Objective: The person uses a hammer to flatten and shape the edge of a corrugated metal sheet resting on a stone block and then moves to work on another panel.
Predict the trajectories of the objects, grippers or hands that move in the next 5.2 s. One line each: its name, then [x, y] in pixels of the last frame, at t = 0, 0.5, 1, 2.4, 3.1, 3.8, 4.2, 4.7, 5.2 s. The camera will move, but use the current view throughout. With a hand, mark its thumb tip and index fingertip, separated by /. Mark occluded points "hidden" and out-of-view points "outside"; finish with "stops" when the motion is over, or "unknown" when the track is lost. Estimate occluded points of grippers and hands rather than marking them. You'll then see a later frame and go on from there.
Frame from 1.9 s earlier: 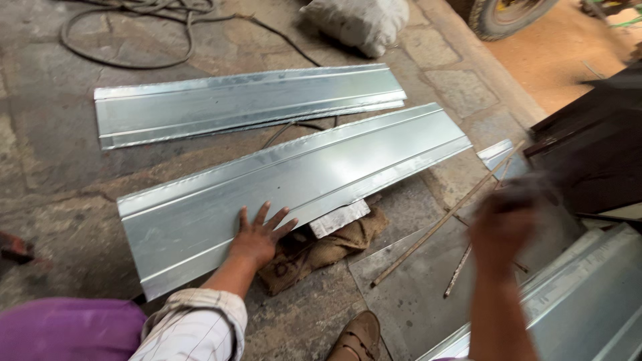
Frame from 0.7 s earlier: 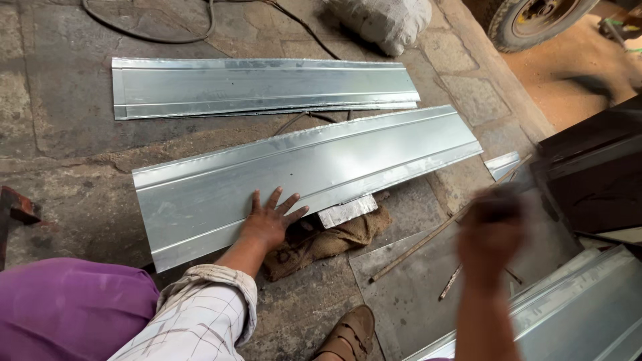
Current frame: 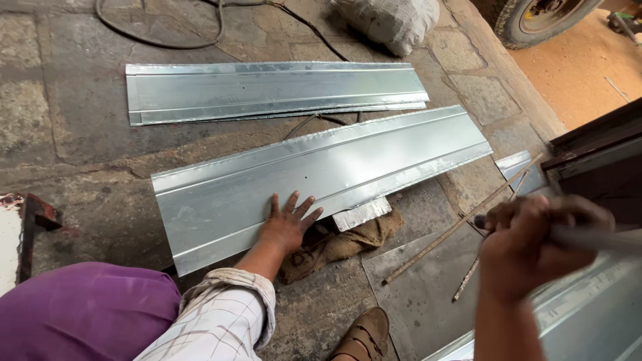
ball-peen hammer: [592, 239] [504, 181] [395, 212] [503, 210] [485, 257] [378, 235] [499, 223] [458, 180] [434, 178]
long ribbed galvanized metal sheet: [329, 173] [328, 176] [327, 176] [335, 173] [344, 170] [341, 172] [342, 173] [341, 173] [337, 175]
left hand: [292, 227]/[321, 208] [295, 225]/[318, 207] [296, 224]/[313, 205] [292, 225]/[313, 207] [283, 226]/[312, 207] [282, 228]/[307, 208] [274, 228]/[307, 209] [277, 229]/[304, 209] [278, 231]/[300, 212]
right hand: [472, 217]/[487, 209] [457, 219]/[463, 212] [388, 252]/[392, 247] [437, 225]/[439, 232] [438, 233]/[429, 244] [388, 251]/[387, 248] [447, 221]/[445, 227] [436, 215]/[437, 215] [423, 220]/[422, 220]

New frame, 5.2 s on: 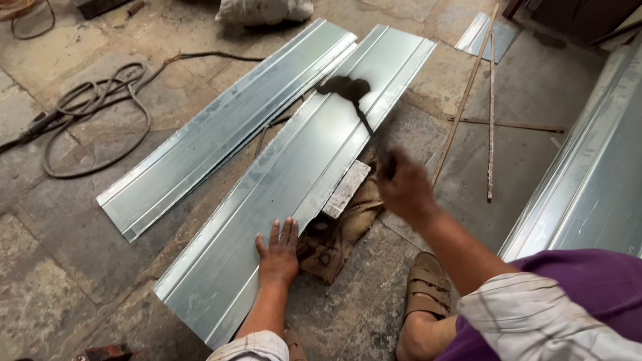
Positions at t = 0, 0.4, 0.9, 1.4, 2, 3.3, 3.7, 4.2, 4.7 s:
ball-peen hammer: [364, 122] [364, 181] [363, 188] [390, 157] [384, 162] [363, 184] [364, 185] [369, 179] [368, 180]
long ribbed galvanized metal sheet: [301, 170] [298, 175] [299, 175] [298, 174] [294, 178] [298, 168] [303, 156] [302, 162] [302, 161]
left hand: [286, 250]/[294, 222] [286, 252]/[293, 224] [283, 256]/[292, 226] [283, 256]/[291, 226] [276, 259]/[289, 228] [281, 255]/[293, 223] [303, 233]/[313, 201] [326, 218]/[319, 192] [285, 230]/[277, 215]
right hand: [380, 163]/[381, 163] [385, 206]/[383, 193] [393, 208]/[385, 198] [392, 179]/[389, 160] [390, 182]/[392, 174] [384, 210]/[383, 201] [374, 206]/[379, 201] [370, 195]/[382, 208] [369, 198]/[378, 212]

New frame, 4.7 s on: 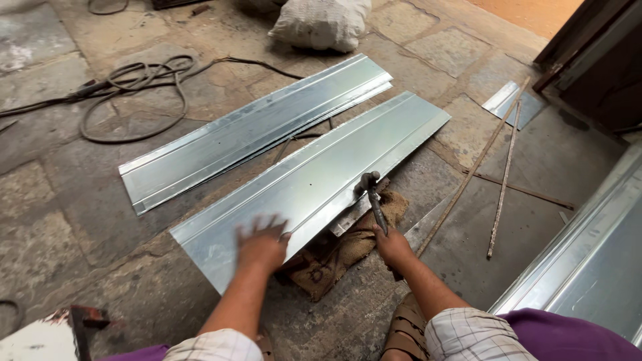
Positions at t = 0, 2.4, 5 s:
ball-peen hammer: [377, 209] [467, 126] [367, 220]
left hand: [289, 235]/[285, 220] [232, 220]/[212, 238] [235, 227]/[214, 246]
right hand: [374, 226]/[380, 241] [448, 175]/[437, 185] [367, 235]/[368, 226]

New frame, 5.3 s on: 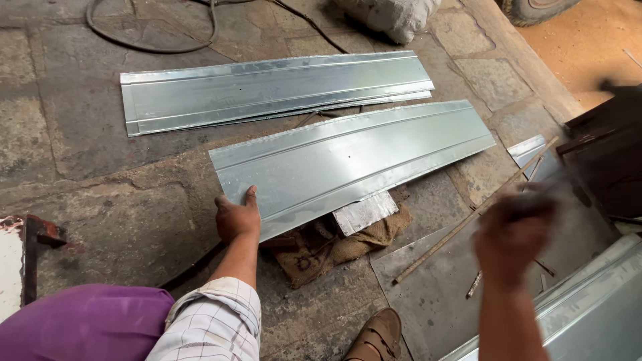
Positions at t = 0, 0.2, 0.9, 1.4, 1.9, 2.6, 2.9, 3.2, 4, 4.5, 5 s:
ball-peen hammer: [562, 180] [517, 238] [385, 221] [463, 228] [568, 243] [436, 232] [452, 193] [577, 235] [367, 228] [414, 238] [440, 233]
right hand: [490, 199]/[507, 195] [445, 216]/[453, 209] [399, 240]/[403, 237] [411, 233]/[411, 232] [470, 216]/[474, 215] [402, 242]/[407, 234] [432, 230]/[429, 232] [512, 229]/[491, 220] [365, 240]/[370, 242] [393, 245]/[384, 248] [417, 239]/[397, 232]

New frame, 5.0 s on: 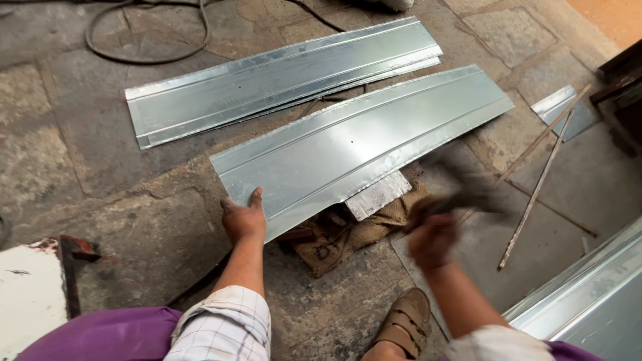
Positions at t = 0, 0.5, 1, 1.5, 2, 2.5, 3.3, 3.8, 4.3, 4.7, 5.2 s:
ball-peen hammer: [453, 201] [497, 155] [448, 147] [430, 148] [411, 160] [410, 171] [451, 165] [403, 194] [410, 197] [420, 179] [408, 191]
long ribbed galvanized metal sheet: [363, 140] [364, 137] [367, 140] [369, 140] [369, 145] [367, 146] [358, 144] [356, 149] [359, 149] [405, 137] [410, 128]
left hand: [261, 190]/[230, 201] [262, 194]/[228, 207] [259, 199]/[226, 211] [259, 200]/[226, 212] [257, 203]/[219, 214] [255, 205]/[217, 215] [234, 212]/[193, 223] [227, 218]/[190, 225] [239, 196]/[189, 205] [321, 185]/[280, 191] [326, 172]/[271, 152]
right hand: [429, 211]/[408, 206] [480, 197]/[459, 187] [443, 177]/[430, 189] [435, 174]/[424, 194] [412, 185]/[410, 208] [417, 192]/[408, 209] [439, 183]/[427, 193] [406, 205]/[411, 212] [413, 211]/[416, 232] [424, 191]/[418, 213] [410, 202]/[411, 219]

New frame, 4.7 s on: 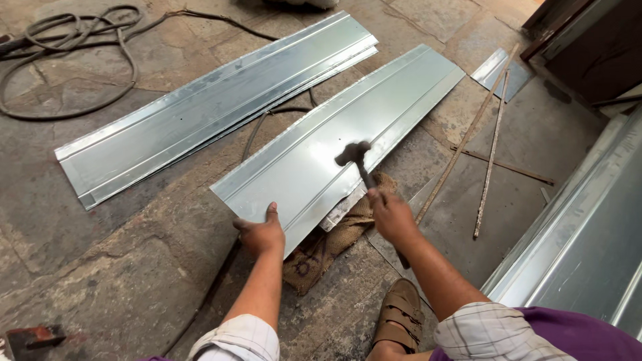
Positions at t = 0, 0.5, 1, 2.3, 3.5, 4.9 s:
ball-peen hammer: [367, 180] [361, 193] [361, 188] [496, 101] [496, 123] [348, 212]
long ribbed galvanized metal sheet: [346, 140] [345, 135] [347, 133] [340, 127] [333, 128] [331, 127]
left hand: [276, 208]/[236, 224] [273, 197]/[210, 192] [326, 236]/[299, 197] [330, 226]/[296, 187] stops
right hand: [373, 191]/[374, 213] [365, 204]/[370, 219] [369, 200]/[378, 219] [459, 138]/[451, 141] [454, 159]/[448, 146] [361, 226]/[364, 223]

